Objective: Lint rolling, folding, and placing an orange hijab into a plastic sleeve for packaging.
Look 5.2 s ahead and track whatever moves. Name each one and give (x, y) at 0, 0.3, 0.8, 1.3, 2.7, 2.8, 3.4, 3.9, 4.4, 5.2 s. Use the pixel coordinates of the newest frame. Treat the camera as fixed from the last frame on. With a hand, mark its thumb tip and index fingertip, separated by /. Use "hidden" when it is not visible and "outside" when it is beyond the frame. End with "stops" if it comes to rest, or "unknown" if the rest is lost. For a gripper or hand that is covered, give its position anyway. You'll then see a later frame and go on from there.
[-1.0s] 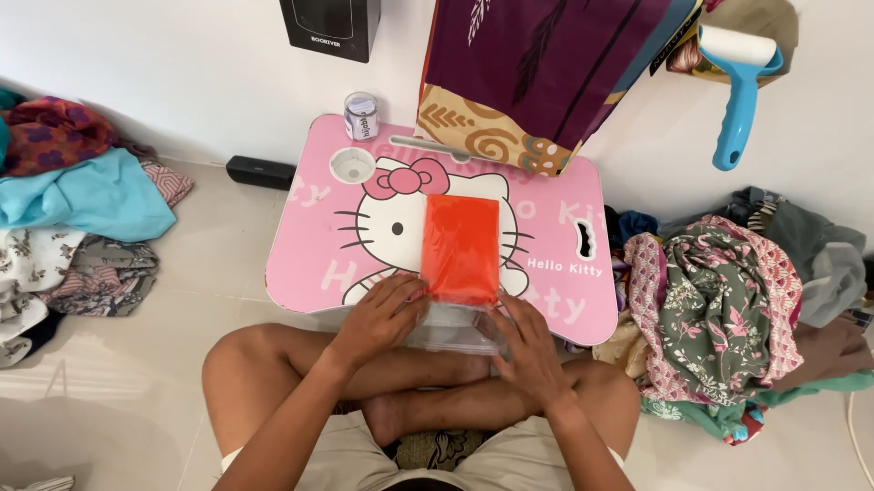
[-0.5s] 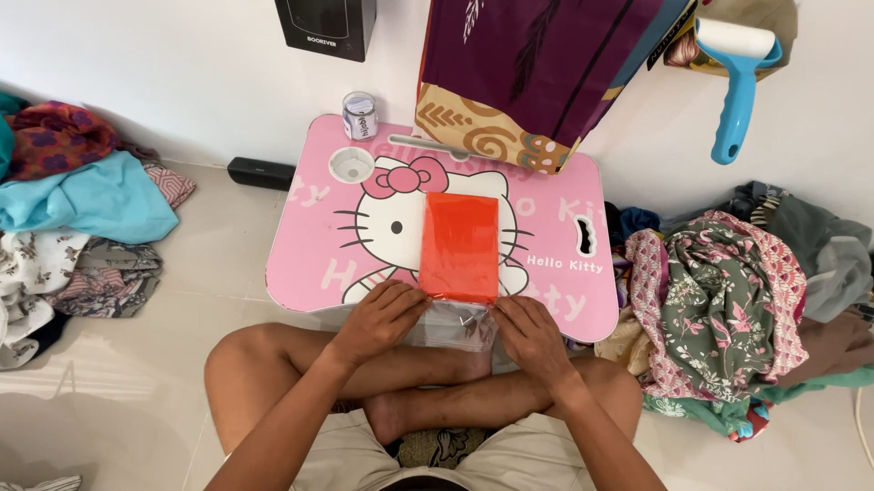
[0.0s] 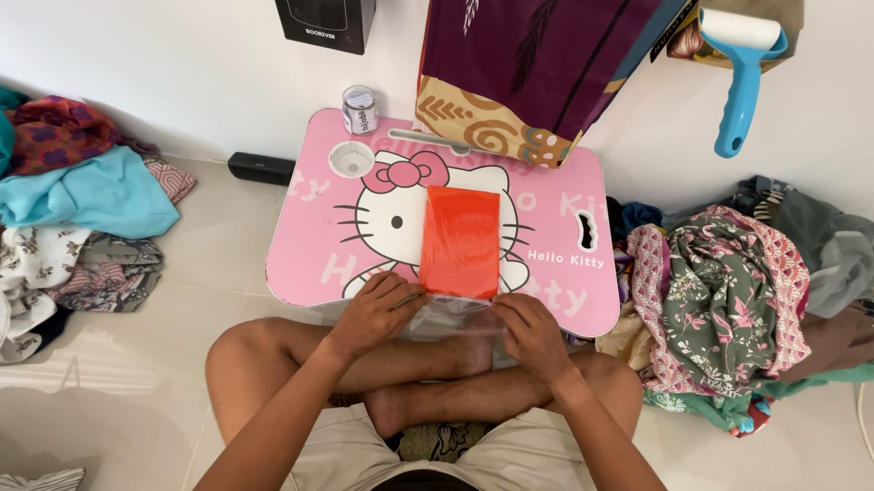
orange hijab in clear plastic sleeve: (460, 244) (460, 245) (461, 246) (462, 246) (473, 260) (474, 255) (468, 254) (460, 246) (442, 251) (445, 240)
left hand: (421, 302)/(427, 299) (421, 297)/(426, 291) (420, 289)/(421, 283) (413, 290)/(422, 288) (461, 207)/(452, 202) (458, 194)/(450, 198) (451, 199)/(441, 215) (455, 221)/(437, 192) (484, 265)/(449, 220) (485, 262)/(450, 216)
right hand: (503, 315)/(493, 307) (507, 310)/(493, 305) (506, 299)/(514, 285) (507, 298)/(497, 306) (527, 222)/(533, 209) (521, 210)/(526, 196) (502, 217)/(511, 212) (490, 208)/(500, 188) (452, 213)/(448, 193) (454, 216)/(450, 194)

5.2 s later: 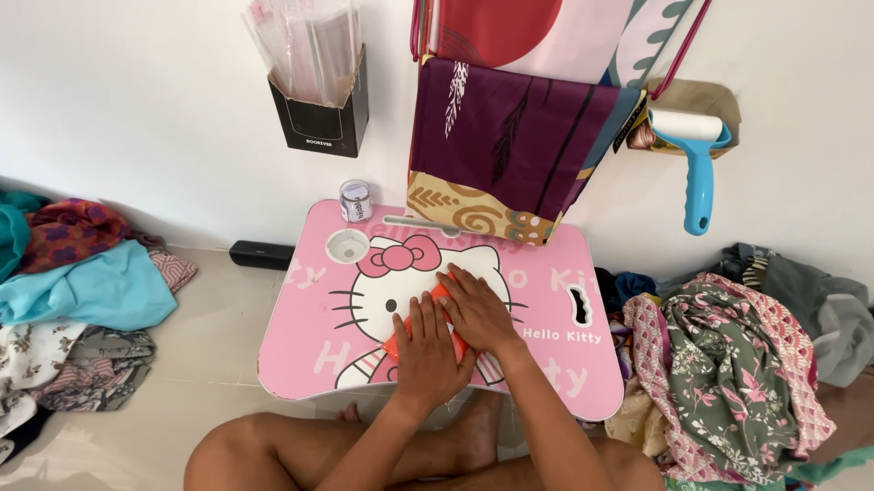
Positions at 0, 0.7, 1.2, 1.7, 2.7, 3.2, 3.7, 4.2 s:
left hand: (476, 343)/(439, 298) (475, 345)/(437, 300) (472, 344)/(438, 299) (473, 347)/(437, 301) (461, 350)/(424, 308) stops
right hand: (443, 297)/(440, 275) (442, 298)/(440, 275) (428, 300)/(425, 275) (430, 301)/(425, 280) (422, 306)/(413, 281) (424, 306)/(413, 288) (437, 294)/(443, 266) (465, 292)/(476, 284)

